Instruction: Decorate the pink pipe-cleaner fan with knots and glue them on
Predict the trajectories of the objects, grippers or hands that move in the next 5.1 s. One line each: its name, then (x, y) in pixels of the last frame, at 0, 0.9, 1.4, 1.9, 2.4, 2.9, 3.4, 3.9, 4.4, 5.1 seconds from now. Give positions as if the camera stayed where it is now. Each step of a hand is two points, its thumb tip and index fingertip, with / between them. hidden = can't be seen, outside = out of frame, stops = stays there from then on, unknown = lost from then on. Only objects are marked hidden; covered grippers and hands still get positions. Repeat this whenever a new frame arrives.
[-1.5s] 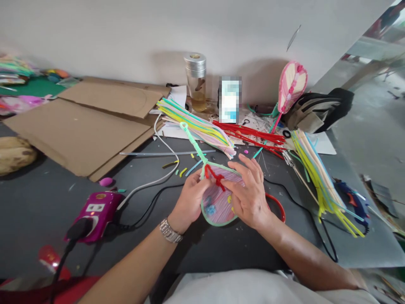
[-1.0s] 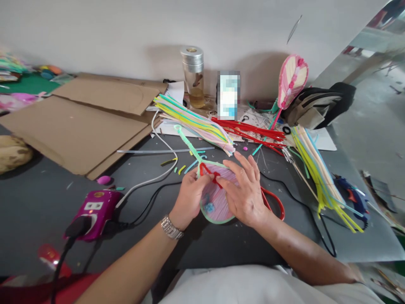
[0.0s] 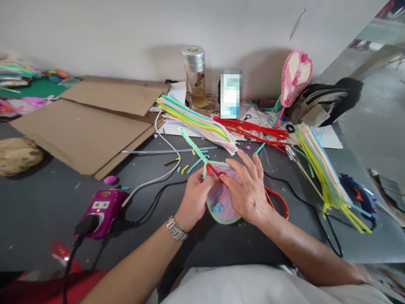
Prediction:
pink pipe-cleaner fan with green rim and handle: (223, 193) (222, 193) (218, 171) (258, 175) (262, 187) (250, 182) (219, 170) (217, 187) (218, 190) (221, 190)
left hand: (222, 176)/(220, 174) (223, 176)/(220, 172) (206, 164)/(200, 157) (204, 291)/(204, 300) (247, 210)/(242, 203) (246, 204)/(239, 205) (228, 189)/(221, 184) (228, 214)/(224, 210) (247, 232)/(241, 223) (247, 234)/(238, 225)
right hand: (228, 181)/(221, 181) (233, 181)/(220, 179) (238, 168)/(241, 159) (279, 162)/(275, 150) (275, 167)/(268, 155) (254, 158)/(249, 148) (260, 209)/(255, 208) (246, 221)/(239, 226) (245, 219)/(240, 228) (241, 221)/(251, 205)

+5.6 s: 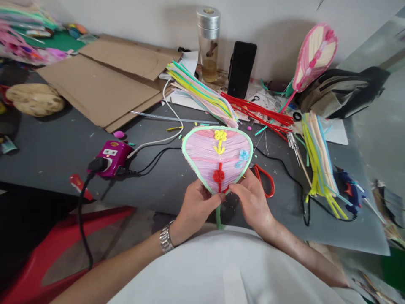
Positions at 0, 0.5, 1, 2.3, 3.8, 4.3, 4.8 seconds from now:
pink pipe-cleaner fan with green rim and handle: (218, 156) (212, 154) (214, 155) (194, 162) (194, 158) stops
left hand: (231, 194)/(225, 187) (227, 189)/(223, 193) (223, 189)/(221, 196) (202, 196)/(203, 199) (202, 194)/(211, 186) stops
right hand: (228, 185)/(230, 171) (228, 182)/(233, 173) (227, 185)/(234, 175) (212, 201)/(213, 194) (214, 173)/(210, 178) stops

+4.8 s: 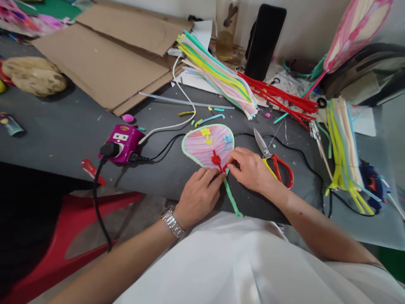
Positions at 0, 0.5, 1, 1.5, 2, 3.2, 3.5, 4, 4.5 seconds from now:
right hand: (231, 163)/(229, 167) (233, 166)/(233, 168) (230, 163)/(232, 167) (230, 165)/(229, 167) (228, 167)/(230, 171) (231, 163)/(229, 166) (237, 168)/(230, 170) (235, 172)/(226, 168) (236, 172)/(225, 170)

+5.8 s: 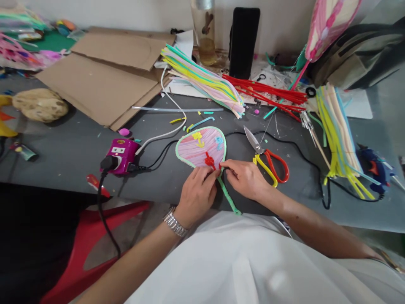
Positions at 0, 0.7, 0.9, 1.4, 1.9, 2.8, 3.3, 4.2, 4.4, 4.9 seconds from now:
pink pipe-cleaner fan with green rim and handle: (202, 149) (203, 148) (203, 149) (202, 149) (203, 149) (203, 151) (201, 155) (218, 142) (217, 143) (219, 139)
left hand: (212, 182)/(222, 172) (212, 180)/(221, 170) (212, 181)/(221, 170) (211, 182)/(222, 171) (217, 175)/(221, 169) (208, 183)/(207, 177) (221, 176)/(218, 179) (217, 183)/(221, 182) (217, 184)/(221, 188) (219, 181)/(222, 184)
right hand: (230, 170)/(220, 168) (231, 169)/(220, 169) (230, 170)/(220, 170) (234, 171)/(226, 171) (225, 189)/(227, 192) (224, 165)/(220, 169) (221, 167)/(222, 171) (229, 187)/(226, 189) (231, 185)/(228, 189) (232, 182)/(229, 186)

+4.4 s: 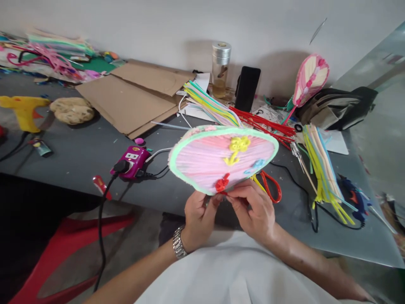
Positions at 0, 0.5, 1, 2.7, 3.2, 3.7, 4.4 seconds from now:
blue hot glue gun: (355, 197) (355, 197) (355, 197) (355, 197) (340, 199) (318, 202) (241, 191)
right hand: (232, 196)/(229, 198) (232, 193)/(230, 197) (232, 194)/(228, 198) (372, 218)/(370, 221) unknown

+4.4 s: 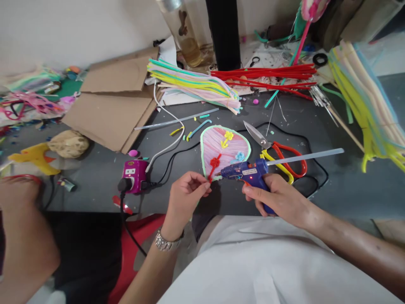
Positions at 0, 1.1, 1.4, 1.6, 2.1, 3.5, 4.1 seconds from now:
blue hot glue gun: (252, 175) (239, 181) (240, 179) stops
right hand: (243, 188)/(248, 197) (236, 195)/(253, 206) (236, 195)/(253, 204) (236, 194)/(254, 205) stops

